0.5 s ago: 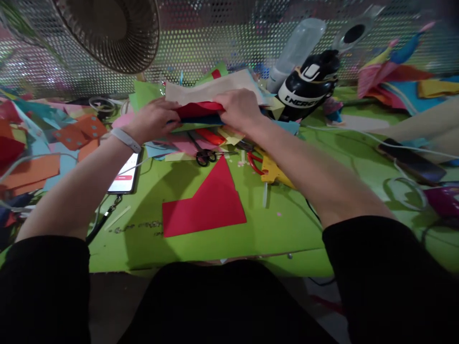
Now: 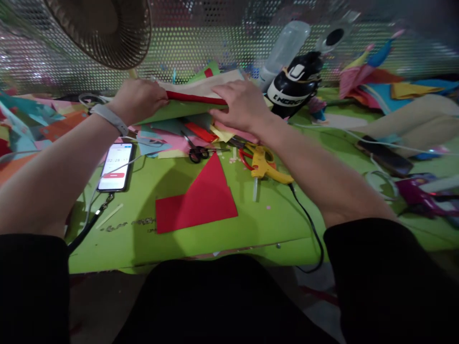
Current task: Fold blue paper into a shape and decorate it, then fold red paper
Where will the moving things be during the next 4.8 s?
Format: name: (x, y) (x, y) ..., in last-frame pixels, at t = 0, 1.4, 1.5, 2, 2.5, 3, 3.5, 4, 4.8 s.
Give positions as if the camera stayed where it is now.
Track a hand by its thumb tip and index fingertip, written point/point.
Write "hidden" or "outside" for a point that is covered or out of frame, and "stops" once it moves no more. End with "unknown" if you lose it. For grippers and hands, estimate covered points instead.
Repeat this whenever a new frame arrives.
stack of colored paper sheets: (194, 97) (201, 86) (196, 84) (197, 88) (193, 93) (192, 111) stops
yellow glue gun: (265, 167) (307, 164) (307, 166) (305, 170) (304, 174) stops
orange utility knife: (199, 132) (199, 132) (199, 132) (199, 132) (193, 119) (256, 178) (258, 190) (261, 194) (260, 203)
folded red paper triangle: (208, 196) (208, 196) (208, 196) (208, 196) (208, 196) (208, 196) (210, 189) (211, 187) (212, 186)
left hand: (166, 100)/(162, 102) (157, 96)/(153, 97) (154, 93)/(147, 94) (156, 98)/(152, 100) (161, 108)/(156, 111) (194, 185)/(194, 166) (203, 240)/(220, 211) stops
right hand: (211, 111)/(210, 96) (322, 173)/(310, 162) (322, 175)/(309, 163) (255, 144)/(244, 145) (204, 128)/(197, 117) (258, 184)/(263, 187) (261, 192)/(264, 195) (262, 196)/(264, 193) (259, 204)/(251, 194)

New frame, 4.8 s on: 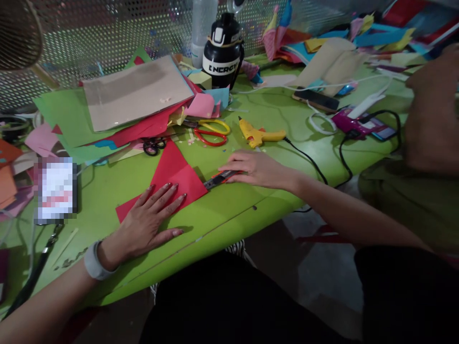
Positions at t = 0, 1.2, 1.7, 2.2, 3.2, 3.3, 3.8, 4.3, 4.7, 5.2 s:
orange utility knife: (224, 177) (228, 182) (226, 184) (225, 181) (217, 196) (216, 197) (215, 192) (212, 193) (208, 199) (206, 201)
left hand: (180, 234)/(188, 197) (189, 239)/(197, 197) (191, 240)/(196, 194) (171, 220)/(186, 195) (174, 226)/(184, 197) stops
right hand: (227, 179)/(217, 172) (234, 184)/(223, 176) (229, 187)/(220, 177) (228, 185)/(218, 178) (221, 200)/(213, 194) (221, 201)/(213, 195) (218, 198)/(212, 192) (213, 201)/(207, 193) (214, 206)/(206, 199) (210, 208)/(203, 201)

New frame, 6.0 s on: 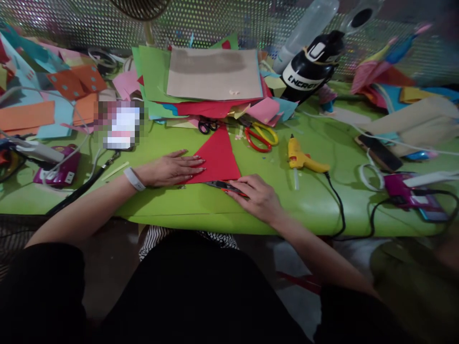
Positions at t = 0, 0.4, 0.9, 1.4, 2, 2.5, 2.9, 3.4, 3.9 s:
orange utility knife: (226, 186) (224, 191) (216, 195) (212, 197) (199, 198) (181, 205) (271, 169) (290, 185) (290, 185)
folded red paper triangle: (217, 161) (217, 161) (216, 160) (216, 161) (214, 163) (213, 162) (214, 160) (212, 159) (206, 160)
red paper offcut: hidden hidden hidden hidden hidden hidden hidden (177, 168) (176, 140)
left hand: (188, 179)/(204, 172) (187, 179)/(204, 172) (189, 180)/(205, 172) (180, 176)/(198, 170) (180, 176)/(197, 170) (180, 176)/(198, 170) (184, 185)/(182, 160) (182, 170)/(178, 161) (161, 147)/(159, 134)
right hand: (230, 192)/(230, 184) (228, 193)/(226, 185) (222, 193)/(221, 186) (217, 193)/(215, 185) (211, 195)/(207, 188) (199, 204)/(195, 196) (267, 176)/(270, 170) (236, 170)/(236, 162) (219, 161)/(222, 152)

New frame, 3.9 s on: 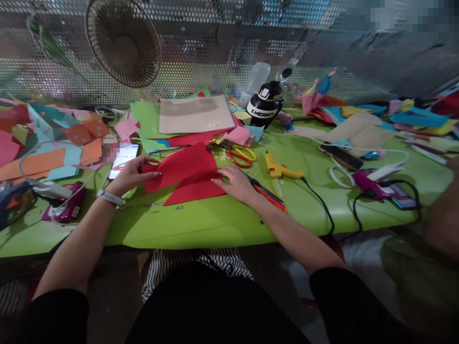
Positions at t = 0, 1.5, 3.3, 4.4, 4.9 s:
folded red paper triangle: (201, 182) (204, 182) (197, 191) (196, 179) (198, 181)
red paper offcut: (172, 167) (171, 165) hidden (126, 123) (126, 123)
left hand: (160, 175)/(157, 164) (182, 195)/(196, 192) unknown
right hand: (212, 181)/(213, 173) (217, 204)/(206, 186) (215, 198)/(203, 197) (209, 190)/(210, 193) (210, 185)/(209, 170)

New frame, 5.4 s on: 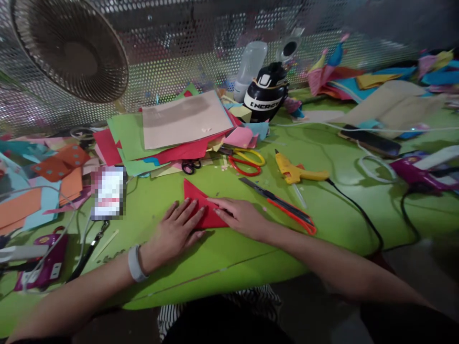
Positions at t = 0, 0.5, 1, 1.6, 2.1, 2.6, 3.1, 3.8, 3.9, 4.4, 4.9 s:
folded red paper triangle: (202, 208) (203, 206) (205, 206) (205, 218) (205, 216) (205, 216) (205, 215) (211, 213) stops
left hand: (203, 233)/(206, 208) (199, 225)/(204, 202) (200, 229)/(206, 209) (205, 240)/(205, 211) (205, 236)/(203, 210) (206, 236)/(203, 209) (205, 233)/(202, 209) (203, 227)/(206, 207) (203, 225)/(205, 206) stops
right hand: (216, 210)/(204, 200) (218, 209)/(205, 200) (218, 209)/(204, 201) (221, 216)/(204, 208) (221, 216)/(203, 206) (222, 218)/(206, 207) (222, 218)/(204, 207) (226, 200)/(215, 193) (229, 202)/(218, 194) (245, 217)/(236, 200) (245, 220)/(240, 201)

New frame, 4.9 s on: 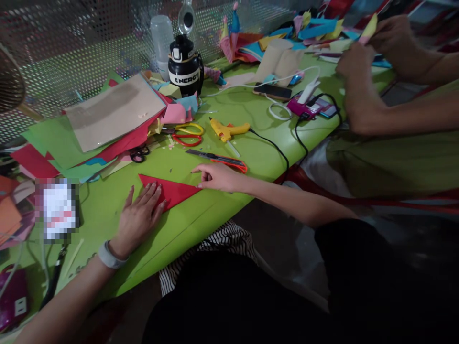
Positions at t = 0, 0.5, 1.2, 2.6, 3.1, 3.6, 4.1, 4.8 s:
folded red paper triangle: (169, 191) (163, 189) (169, 194) (171, 195) (162, 197) (149, 196) (139, 217) (147, 205)
left hand: (165, 204)/(163, 187) (164, 204)/(164, 189) (166, 206)/(164, 190) (166, 206)/(165, 189) (137, 191)/(128, 175) (91, 181)/(137, 196) (132, 199)/(143, 191) (120, 205)/(123, 196)
right hand: (197, 188)/(191, 174) (173, 229)/(164, 197) (195, 199)/(199, 187) (204, 196)/(219, 188) (190, 204)/(188, 189) (178, 211)/(182, 216) (168, 219)/(161, 209) (165, 171)/(169, 167)

